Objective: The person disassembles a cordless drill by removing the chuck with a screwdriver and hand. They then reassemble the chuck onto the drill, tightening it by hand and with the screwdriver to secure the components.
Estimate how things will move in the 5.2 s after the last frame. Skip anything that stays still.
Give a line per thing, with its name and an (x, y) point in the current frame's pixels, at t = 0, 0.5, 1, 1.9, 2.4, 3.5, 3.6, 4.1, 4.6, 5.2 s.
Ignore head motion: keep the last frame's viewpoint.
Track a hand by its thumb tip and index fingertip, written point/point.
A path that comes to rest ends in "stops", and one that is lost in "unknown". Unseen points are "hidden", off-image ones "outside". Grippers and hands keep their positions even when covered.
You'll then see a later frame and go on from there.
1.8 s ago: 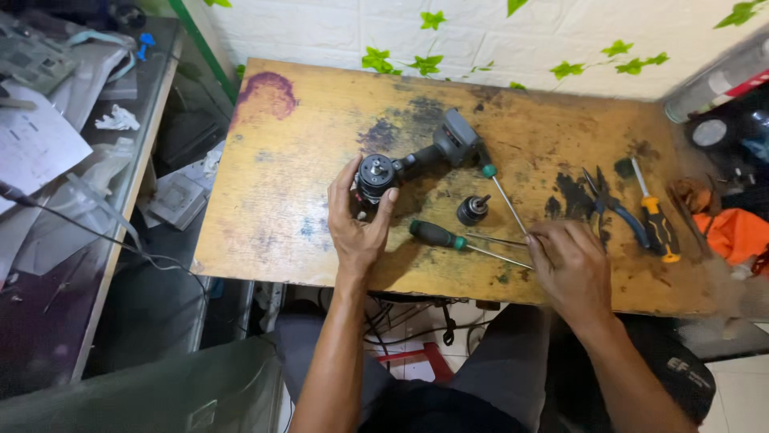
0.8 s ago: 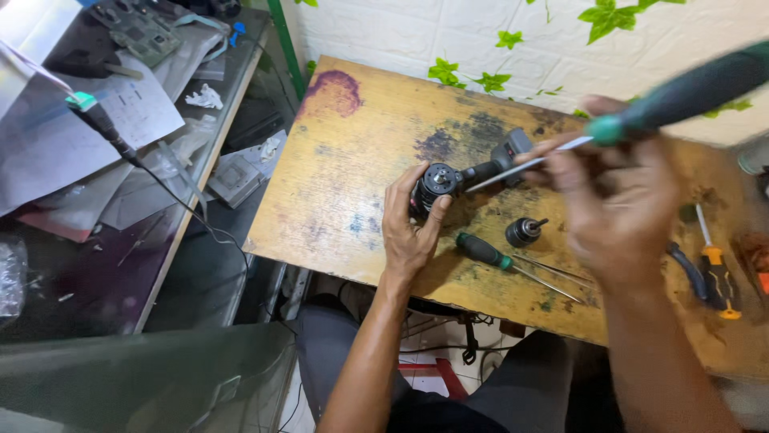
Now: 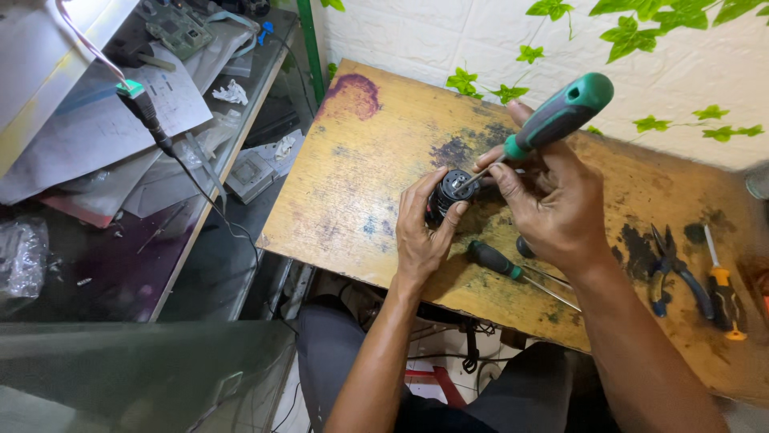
long green-handled screwdriver: (523, 143) (506, 135) (505, 133) (508, 127) (514, 130) (535, 133) (551, 135) (664, 127) (609, 210) (609, 193)
grey and black cordless drill: (473, 186) (475, 194) (462, 194) (470, 188) (467, 194) (468, 193) (471, 192) (497, 185) stops
left hand: (462, 205)/(445, 172) (471, 194)/(463, 180) (469, 187)/(452, 179) (486, 196)/(464, 163) (483, 203)/(456, 178) (484, 196)/(459, 175) (484, 195)/(459, 177) (486, 193)/(461, 178) (485, 197)/(464, 176) (486, 201)/(464, 179)
right hand: (494, 168)/(513, 105) (487, 157)/(487, 121) (467, 159)/(475, 147) (474, 160)/(476, 138) (485, 167)/(482, 139) (492, 170)/(496, 148) (499, 171)/(506, 147) (612, 176)/(628, 155) (605, 247)/(605, 229) (553, 205)/(568, 177)

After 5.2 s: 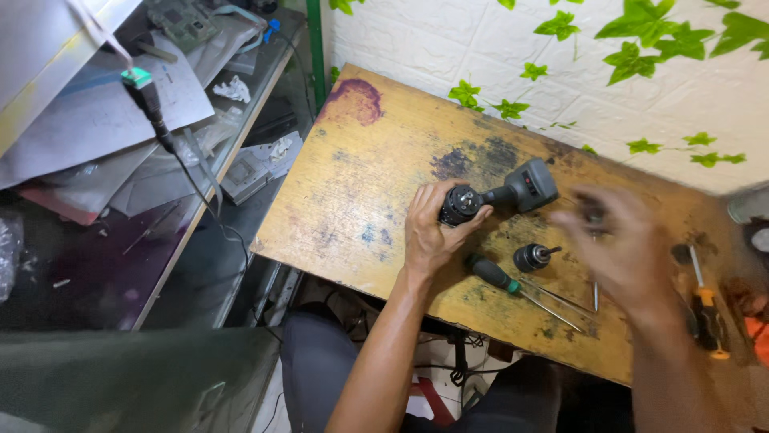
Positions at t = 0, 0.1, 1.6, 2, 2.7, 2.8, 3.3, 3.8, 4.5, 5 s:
grey and black cordless drill: (495, 197) (481, 201) (489, 197) (502, 197) (503, 196) (504, 196) (480, 202) (468, 207) (467, 207) (489, 194)
small black retaining ring: (465, 200) (465, 200) (522, 186) (572, 241) (561, 252) (561, 252) hidden hidden hidden hidden
right hand: (553, 219)/(569, 192) (487, 233)/(482, 189) (521, 206)/(509, 170) (568, 255)/(565, 227) (567, 252)/(564, 235) (567, 232)/(564, 216) (472, 211)/(463, 193) (470, 209)/(464, 200) (469, 213)/(470, 208) (473, 208)/(472, 204)

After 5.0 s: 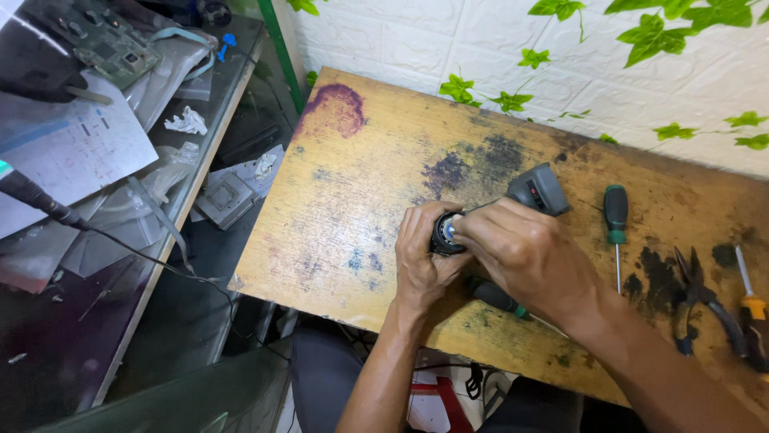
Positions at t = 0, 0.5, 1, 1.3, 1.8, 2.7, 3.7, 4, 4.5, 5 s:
grey and black cordless drill: (481, 214) (473, 215) (456, 229) (453, 230) (452, 230) (449, 233) (444, 227) (447, 233) (443, 227) (448, 222)
left hand: (474, 241)/(458, 212) (474, 239)/(454, 208) (483, 242)/(456, 210) (483, 250)/(457, 210) (480, 249)/(454, 208) (487, 253)/(437, 188) (456, 255)/(465, 205) (483, 272)/(451, 193) (459, 254)/(453, 200) (455, 251)/(464, 198)
right hand: (460, 236)/(459, 231) (465, 234)/(454, 221) (459, 231)/(455, 235) (455, 237)/(454, 237) (460, 231)/(459, 226) (451, 226)/(466, 233) (451, 217)/(465, 230) (444, 222)/(461, 231) (448, 217)/(462, 227) (452, 211)/(455, 220)

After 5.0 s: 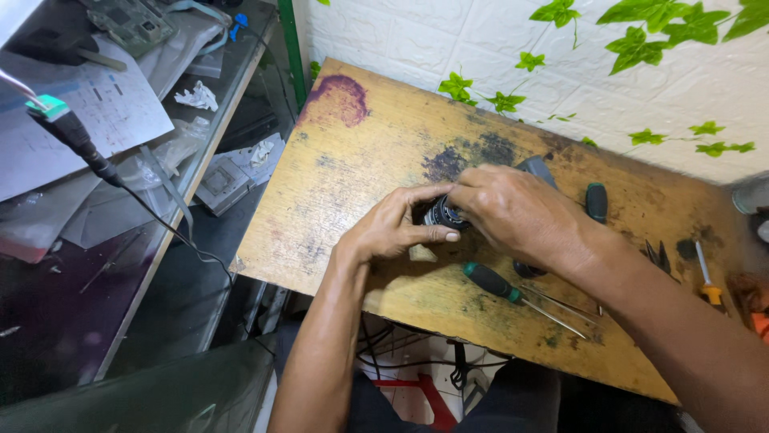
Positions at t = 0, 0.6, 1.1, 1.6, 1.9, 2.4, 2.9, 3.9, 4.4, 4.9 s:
grey and black cordless drill: (452, 212) (461, 212) (454, 215) (453, 214) (460, 216) (464, 215) (467, 220) (455, 216) stops
left hand: (458, 238)/(466, 190) (458, 241)/(457, 192) (463, 241)/(462, 196) (469, 244)/(453, 195) (480, 242)/(455, 192) (472, 230)/(452, 197) (486, 232)/(455, 199) (468, 231)/(435, 189) (472, 232)/(447, 191) (466, 232)/(442, 189)
right hand: (457, 201)/(458, 211) (464, 236)/(455, 188) (462, 236)/(459, 208) (454, 234)/(475, 205) (441, 223)/(490, 210) (454, 234)/(459, 203) (466, 241)/(453, 209) (463, 233)/(457, 201) (477, 231)/(456, 204) (475, 231)/(451, 211)

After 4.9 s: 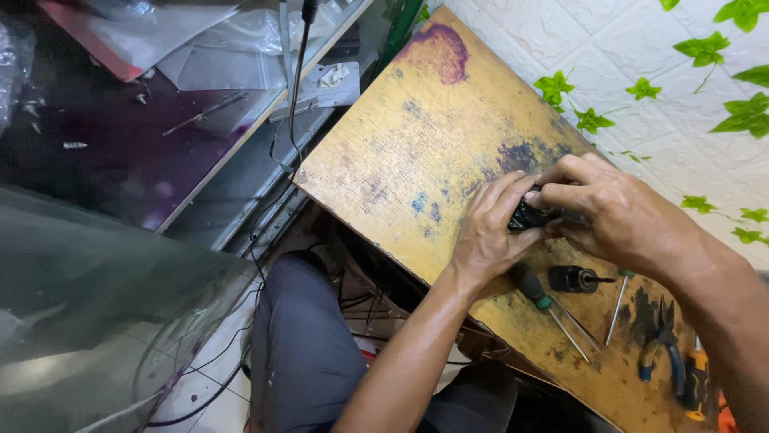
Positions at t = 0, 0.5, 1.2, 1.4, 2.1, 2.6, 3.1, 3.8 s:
grey and black cordless drill: (532, 212) (538, 208) (543, 214) (546, 214) (560, 209) (567, 212) (570, 209) (587, 219)
black drill clutch collar: (530, 210) (533, 207) (535, 212) (539, 212) (550, 204) (556, 205) (561, 203) (641, 251)
left hand: (540, 228)/(536, 178) (555, 230)/(536, 176) (554, 228)/(542, 180) (554, 227)/(543, 182) (543, 221)/(541, 183) (549, 220)/(544, 183) (552, 221)/(547, 181) (575, 233)/(555, 172)
right hand: (550, 230)/(535, 203) (543, 230)/(543, 191) (545, 232)/(535, 195) (539, 231)/(534, 191) (524, 207)/(561, 196) (546, 223)/(556, 173) (547, 223)/(566, 171) (620, 276)/(669, 239)

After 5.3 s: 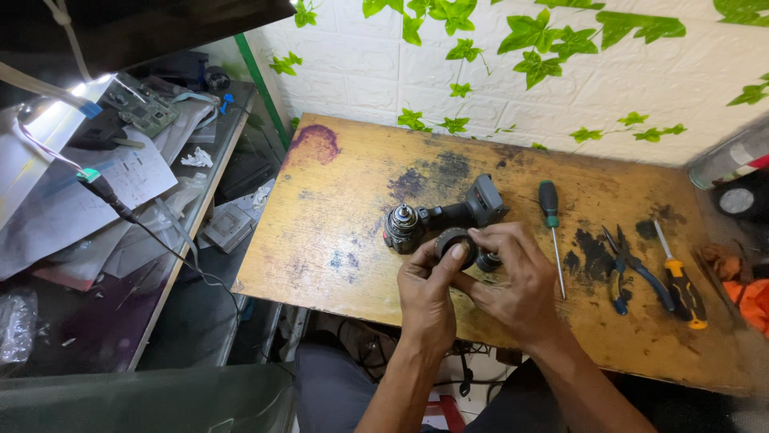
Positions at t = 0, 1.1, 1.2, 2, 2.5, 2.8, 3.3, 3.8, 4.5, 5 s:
black drill clutch collar: (455, 248) (505, 262) (513, 265) (506, 265) (498, 259) (494, 261) (498, 262) (497, 262) (488, 266) (488, 268)
left hand: (458, 247)/(455, 239) (553, 329)/(514, 269) (558, 334)/(524, 271) (550, 329)/(514, 270) (541, 331)/(507, 259) (537, 328)/(503, 263) (543, 337)/(504, 264) (538, 339)/(506, 263) (521, 337)/(499, 274) (503, 309)/(499, 270)
right hand: (451, 254)/(467, 238) (531, 272)/(496, 240) (549, 247)/(497, 249) (534, 261)/(501, 237) (511, 291)/(515, 264) (512, 283)/(510, 249) (530, 253)/(491, 236) (532, 264)/(500, 222) (496, 295)/(508, 251) (496, 297)/(513, 264)

